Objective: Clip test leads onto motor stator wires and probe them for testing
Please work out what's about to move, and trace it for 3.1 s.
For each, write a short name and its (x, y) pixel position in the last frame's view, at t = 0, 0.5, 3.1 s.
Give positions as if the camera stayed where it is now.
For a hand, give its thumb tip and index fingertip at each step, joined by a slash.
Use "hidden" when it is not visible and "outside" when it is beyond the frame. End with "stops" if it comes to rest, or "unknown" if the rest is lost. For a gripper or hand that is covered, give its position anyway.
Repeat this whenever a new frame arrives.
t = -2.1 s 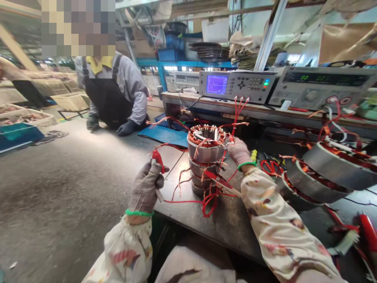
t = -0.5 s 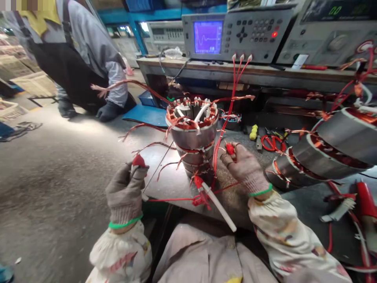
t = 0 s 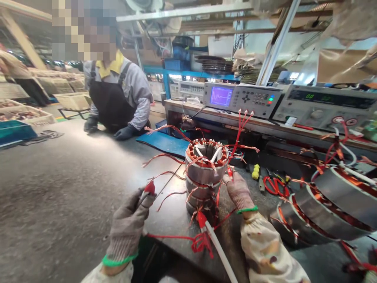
red test clip with white handle: (148, 191) (148, 193) (165, 213)
red test clip with white handle: (230, 173) (230, 174) (228, 198)
left hand: (156, 195)/(148, 190) (157, 196)/(150, 190) (176, 214)/(170, 213)
right hand: (226, 176)/(226, 174) (226, 175)/(225, 173) (215, 198)/(217, 204)

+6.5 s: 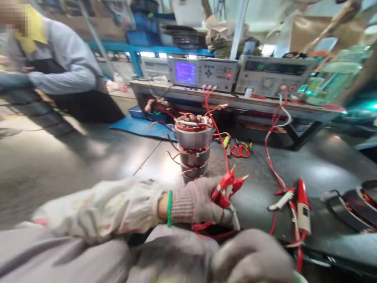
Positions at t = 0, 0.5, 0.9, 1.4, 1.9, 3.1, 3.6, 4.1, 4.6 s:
red test clip with white handle: (223, 191) (169, 178) (134, 149) (139, 112) (136, 114) (141, 143) (148, 139) stops
red test clip with long white handle: (227, 189) (173, 185) (210, 155) (205, 146) (205, 146) (205, 146) (200, 188) (188, 180) (188, 180)
red test clip with white handle: (237, 186) (198, 205) (214, 148) (234, 136) (228, 115) hidden (201, 183) (225, 144) (225, 143)
left hand: (248, 223)/(229, 203) (171, 187)/(181, 188) (139, 156)/(143, 151) (147, 117)/(146, 120) (143, 114)/(143, 121) (147, 143)/(149, 145) (151, 142)/(153, 137) (152, 140)/(153, 139) (151, 139)/(153, 138)
right hand: (210, 247)/(210, 214) (187, 205)/(185, 177) (192, 162)/(196, 148) (223, 135)/(225, 128) (222, 116)/(229, 114) unknown

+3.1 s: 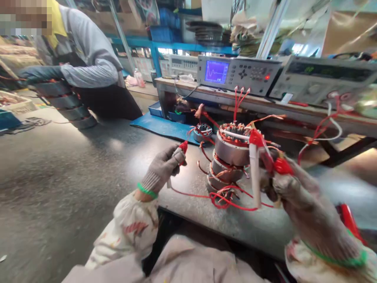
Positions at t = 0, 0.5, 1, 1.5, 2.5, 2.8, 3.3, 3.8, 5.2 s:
red test clip with white handle: (181, 150) (187, 146) (188, 145) (187, 146) (190, 165) (190, 152) (189, 151) (188, 152) (188, 169)
red test clip with long white handle: (254, 161) (248, 211) (234, 200) (234, 200) (230, 193) (248, 221) (233, 209) (233, 209) (237, 218)
red test clip with white handle: hidden (260, 210) (269, 158) (266, 156) (241, 197) (257, 218) (254, 178) (253, 159) (244, 223)
left hand: (189, 152)/(187, 152) (193, 150)/(190, 143) (195, 149)/(191, 145) (195, 148)/(190, 144) (198, 168)/(191, 168) (197, 151)/(192, 158) (194, 153)/(189, 161) (194, 152)/(189, 159) (194, 169)/(190, 173)

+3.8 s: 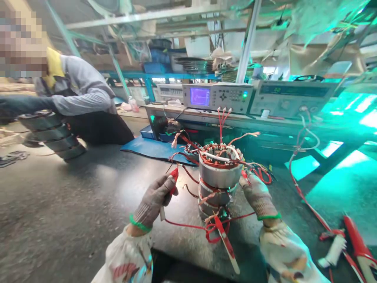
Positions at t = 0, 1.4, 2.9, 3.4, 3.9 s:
red test clip with white handle: (173, 178) (175, 196) (176, 192) (177, 192) (198, 242)
red test clip with long white handle: (225, 241) (235, 250) (230, 249) (230, 249) (243, 259)
red test clip with white handle: (244, 175) (243, 256) (238, 191) (235, 191) (246, 258)
left hand: (178, 178)/(175, 185) (181, 195)/(178, 199) (181, 189)/(178, 196) (183, 193)/(179, 195) (212, 247)/(210, 241)
right hand: (242, 177)/(243, 174) (233, 260)/(231, 248) (232, 190)/(229, 192) (230, 195)/(228, 193) (224, 257)/(222, 248)

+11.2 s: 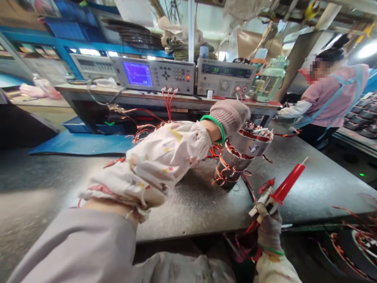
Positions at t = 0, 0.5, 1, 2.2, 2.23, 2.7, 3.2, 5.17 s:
large red high-voltage probe: (286, 186) hidden hidden (194, 177) (193, 178) (185, 168) (191, 185) (204, 190)
slim red alligator clip lead: (264, 193) hidden hidden (135, 164) (133, 163) hidden hidden (149, 165)

